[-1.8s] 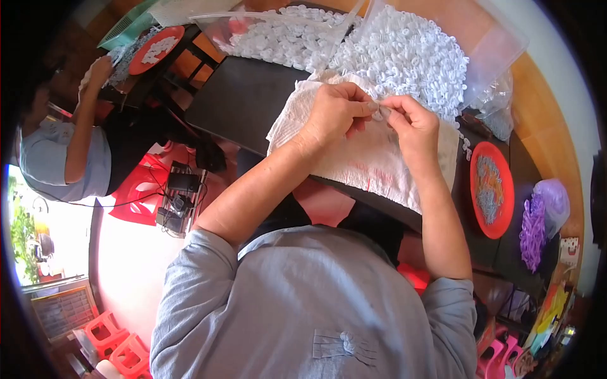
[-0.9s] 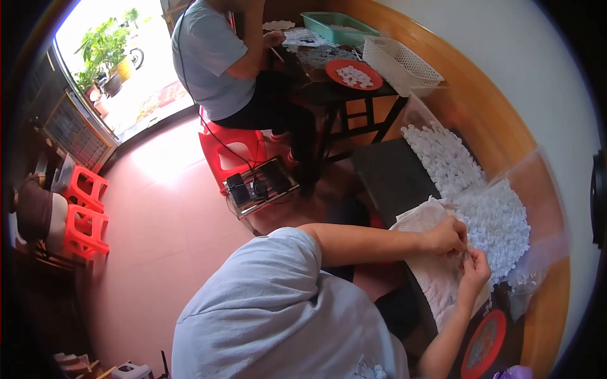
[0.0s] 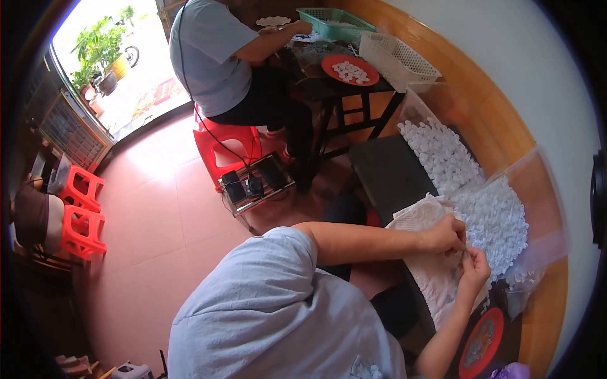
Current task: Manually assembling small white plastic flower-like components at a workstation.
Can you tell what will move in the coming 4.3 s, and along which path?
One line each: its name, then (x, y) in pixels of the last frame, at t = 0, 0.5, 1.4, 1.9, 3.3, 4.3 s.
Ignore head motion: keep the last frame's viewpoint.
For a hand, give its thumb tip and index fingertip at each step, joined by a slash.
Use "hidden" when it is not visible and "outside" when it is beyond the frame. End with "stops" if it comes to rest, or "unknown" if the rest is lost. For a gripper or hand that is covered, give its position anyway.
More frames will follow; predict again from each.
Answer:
small white plastic piece: (466, 248) (466, 247) (461, 237) (462, 241) (459, 236) (462, 234)
left hand: (462, 248)/(459, 245) (461, 249)/(459, 245) (459, 238)/(456, 237) (461, 239)/(458, 239) (459, 231)/(457, 233) (461, 230)/(458, 233)

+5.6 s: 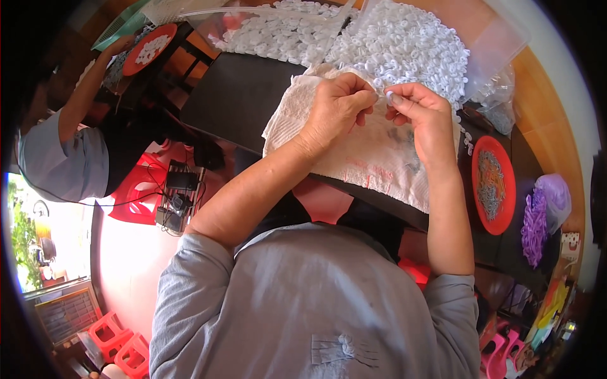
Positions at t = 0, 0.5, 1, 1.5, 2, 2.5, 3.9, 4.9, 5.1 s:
small white plastic piece: (380, 94) (381, 94) (379, 93) (379, 94) (389, 95) (391, 98) (381, 118) hidden hidden
left hand: (375, 94)/(372, 98) (374, 94)/(371, 98) (371, 92)/(369, 96) (372, 95)/(370, 97) (383, 97)/(377, 102) (390, 109)/(384, 100) (392, 133)/(382, 116) (366, 86)/(363, 78) (372, 94)/(374, 86)
right hand: (395, 97)/(388, 92) (393, 96)/(386, 93) (389, 96)/(383, 91) (387, 96)/(380, 94) (401, 91)/(392, 89) (401, 96)/(394, 98) (389, 111)/(385, 121) (427, 82)/(417, 90) (406, 87)/(404, 97)

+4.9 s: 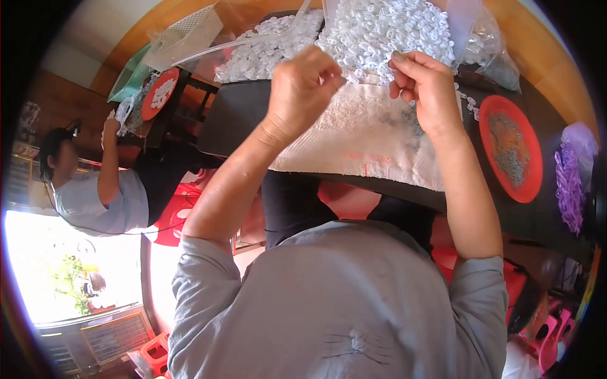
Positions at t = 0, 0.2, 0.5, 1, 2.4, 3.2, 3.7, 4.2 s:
small white plastic piece: hidden (352, 80) hidden hidden (365, 91) (363, 94) (366, 94) (361, 98)
left hand: (340, 81)/(335, 74) (355, 86)/(355, 77) (369, 97)/(370, 86) (380, 99)/(375, 100) (359, 86)/(363, 94) (359, 93)/(358, 99) (358, 93)/(359, 103) (349, 93)/(350, 103)
right hand: (397, 56)/(392, 68) (381, 69)/(383, 79) (391, 65)/(394, 72) (390, 66)/(394, 77) (372, 96)/(376, 94) (373, 96)/(377, 92) (371, 94)/(373, 96) (373, 96)/(372, 94)

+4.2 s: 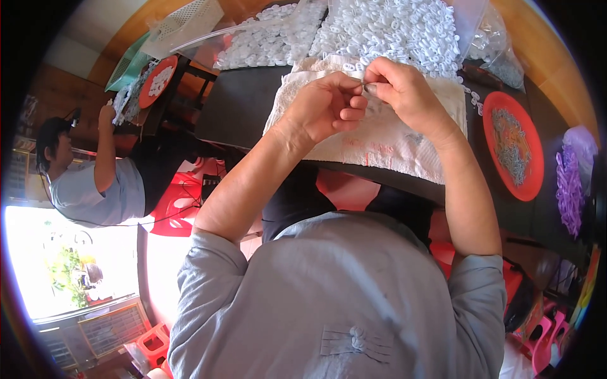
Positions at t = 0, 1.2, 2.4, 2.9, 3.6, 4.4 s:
small white plastic piece: (364, 87) (365, 87) (363, 81) (338, 77) hidden hidden
left hand: (353, 82)/(354, 92) (357, 87)/(360, 97) (352, 80)/(356, 87) (334, 80)/(337, 81) (355, 55)/(352, 47) (372, 53)/(367, 45)
right hand: (377, 86)/(376, 83) (377, 87)/(376, 82) (376, 86)/(365, 75) (380, 82)/(374, 76) (379, 84)/(378, 78) (376, 86)/(374, 83)

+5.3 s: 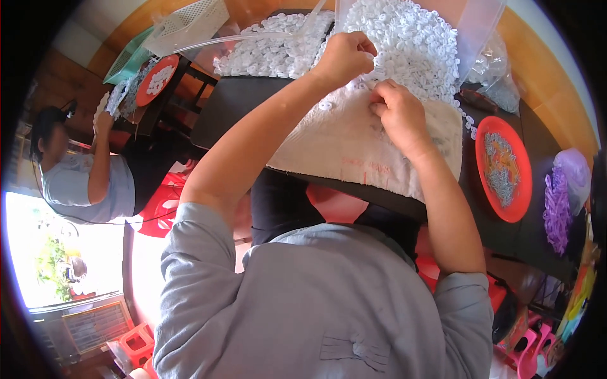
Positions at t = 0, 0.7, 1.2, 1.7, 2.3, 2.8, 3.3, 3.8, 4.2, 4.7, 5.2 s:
left hand: (370, 64)/(371, 58) (352, 81)/(357, 73) (348, 92)/(345, 88) (366, 83)/(360, 79) (363, 103)/(362, 97) (358, 96)/(359, 94) (352, 94)/(355, 90) (353, 99)/(357, 92) stops
right hand: (376, 106)/(379, 99) (382, 94)/(384, 90) (381, 95)/(384, 93) (387, 89)/(388, 87) (372, 97)/(370, 92) (369, 94)/(370, 93) (367, 94)/(364, 93) (366, 96)/(365, 97) stops

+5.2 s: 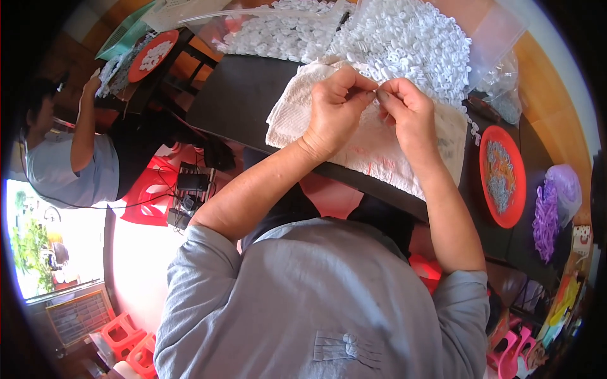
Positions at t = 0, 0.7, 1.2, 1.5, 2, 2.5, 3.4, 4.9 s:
small white plastic piece: (377, 90) (375, 90) (378, 91) (377, 91) (374, 85) (377, 89) (374, 86) (344, 66)
left hand: (371, 93)/(375, 87) (371, 96)/(370, 86) (373, 95)/(373, 92) (373, 91)/(371, 91) (368, 89)/(367, 89) (370, 90)/(369, 92) (369, 85)/(369, 92) (340, 65)/(341, 72)
right hand: (380, 91)/(378, 95) (381, 93)/(378, 96) (384, 90)/(381, 93) (383, 92)/(381, 95) (383, 83)/(380, 89) (384, 90)/(382, 93) (395, 85)/(392, 82) (383, 99)/(377, 96)

